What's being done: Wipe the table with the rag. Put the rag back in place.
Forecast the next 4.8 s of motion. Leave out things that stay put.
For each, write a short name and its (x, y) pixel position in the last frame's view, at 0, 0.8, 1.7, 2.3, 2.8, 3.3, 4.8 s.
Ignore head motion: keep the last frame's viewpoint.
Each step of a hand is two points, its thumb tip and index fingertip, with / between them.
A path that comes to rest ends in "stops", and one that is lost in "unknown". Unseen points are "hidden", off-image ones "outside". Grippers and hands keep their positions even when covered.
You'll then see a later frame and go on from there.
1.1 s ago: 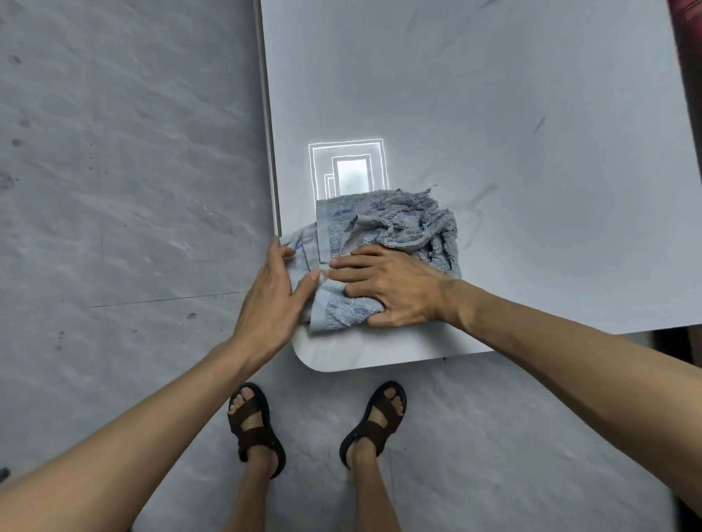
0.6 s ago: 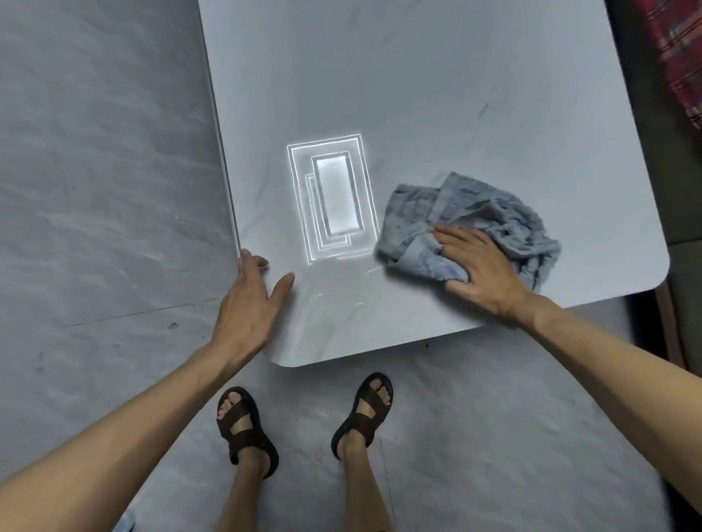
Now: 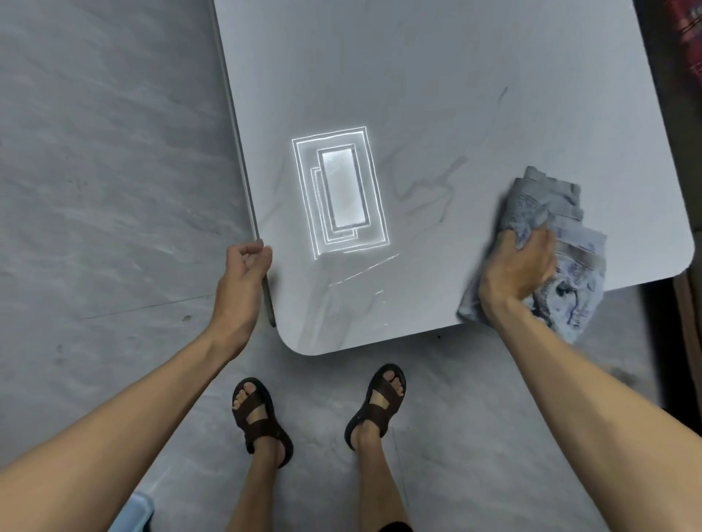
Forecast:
light blue rag: (543, 252) (356, 303) (468, 253) (539, 190) (351, 280) (230, 335) hidden
left hand: (268, 247)/(265, 247) (309, 277)/(290, 265) (372, 269)/(364, 258) (305, 262)/(300, 231) (221, 319)/(216, 293) (141, 420)/(150, 374) unknown
right hand: (506, 235)/(530, 226) (351, 367)/(345, 343) (425, 286)/(433, 250) (478, 182)/(520, 161) (360, 335)/(352, 304) (189, 363)/(199, 333) unknown

